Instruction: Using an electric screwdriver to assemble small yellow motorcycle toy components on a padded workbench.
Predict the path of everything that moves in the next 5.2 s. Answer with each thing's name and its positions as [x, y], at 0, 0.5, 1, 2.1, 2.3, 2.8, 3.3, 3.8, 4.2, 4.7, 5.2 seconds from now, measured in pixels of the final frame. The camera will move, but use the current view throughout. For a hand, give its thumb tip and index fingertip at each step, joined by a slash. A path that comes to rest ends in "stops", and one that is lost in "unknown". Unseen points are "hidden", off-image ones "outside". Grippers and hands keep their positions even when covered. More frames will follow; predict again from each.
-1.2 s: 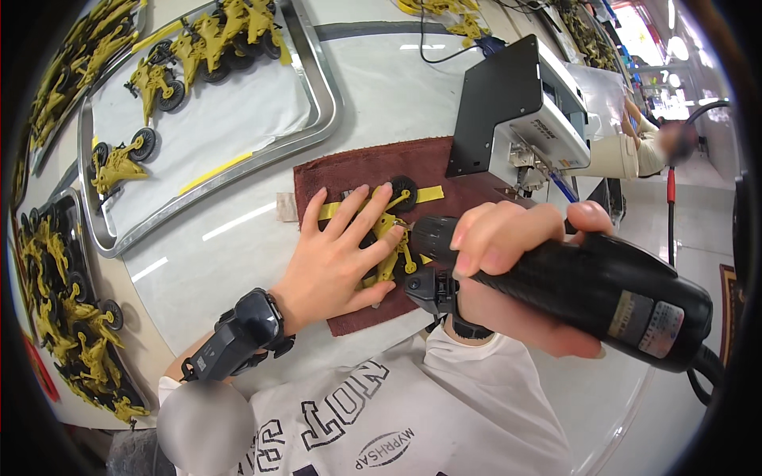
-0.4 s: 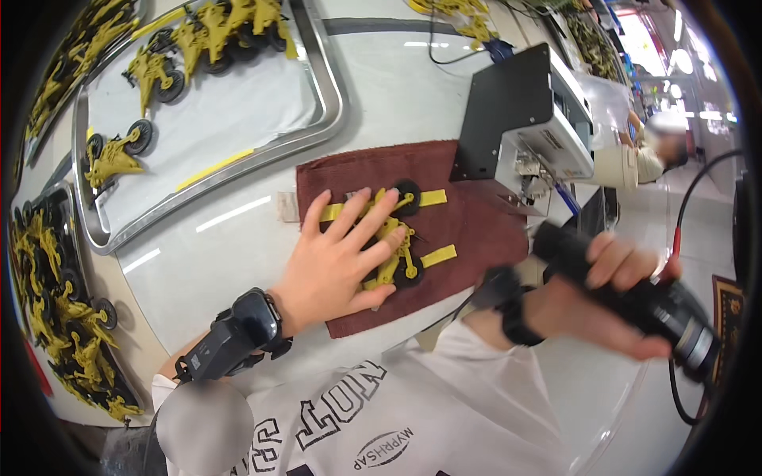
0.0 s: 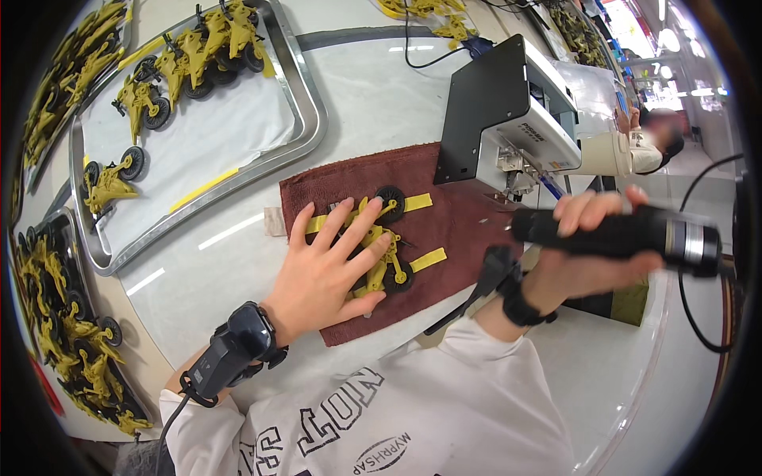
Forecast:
black electric screwdriver: [612, 234] [550, 207] [522, 168] [547, 311] [537, 273] [532, 254] [537, 271] [604, 202] [561, 302] [522, 291] [538, 289]
left hand: [377, 292]/[381, 240] [378, 292]/[381, 241] [378, 292]/[382, 240] [374, 291]/[381, 240] [374, 291]/[381, 240] [375, 292]/[383, 240] [378, 291]/[381, 238] [373, 292]/[387, 246] [377, 293]/[387, 243] [384, 301]/[379, 284] [379, 292]/[370, 288]
right hand: [661, 291]/[633, 180] [603, 279]/[548, 131] [565, 235]/[489, 120] [557, 398]/[572, 244] [571, 357]/[542, 197] [563, 346]/[538, 188] [573, 373]/[567, 240] [648, 221]/[612, 156] [616, 363]/[615, 239] [599, 330]/[565, 223] [609, 331]/[579, 217]

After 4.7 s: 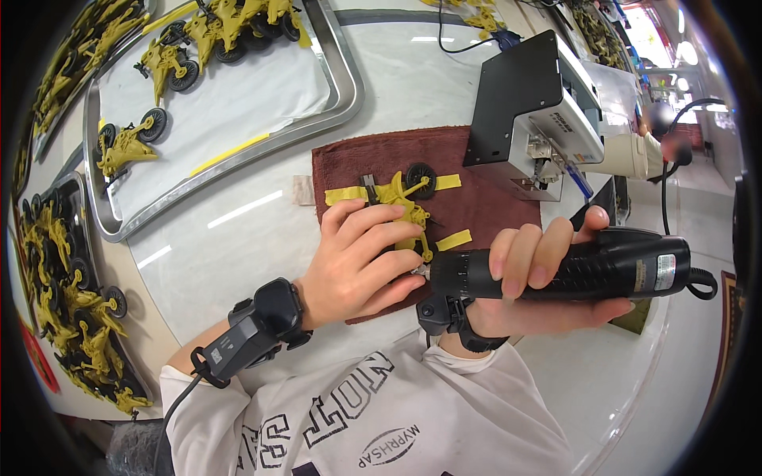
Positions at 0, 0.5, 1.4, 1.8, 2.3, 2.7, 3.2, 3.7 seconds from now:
black electric screwdriver: [562, 270] [572, 272] [579, 278] [578, 276] [579, 280] [577, 277] [550, 319] [531, 333]
left hand: [414, 279]/[413, 260] [409, 269]/[402, 264] [404, 270]/[412, 256] [408, 273]/[409, 258] [405, 270]/[412, 258] [406, 272]/[411, 256] [397, 272]/[421, 204] [405, 272]/[424, 206]
right hand: [629, 314]/[606, 205] [634, 319]/[614, 204] [641, 325]/[627, 215] [639, 322]/[627, 211] [641, 327]/[630, 216] [636, 328]/[621, 214] [540, 405]/[570, 247] [484, 419]/[480, 296]

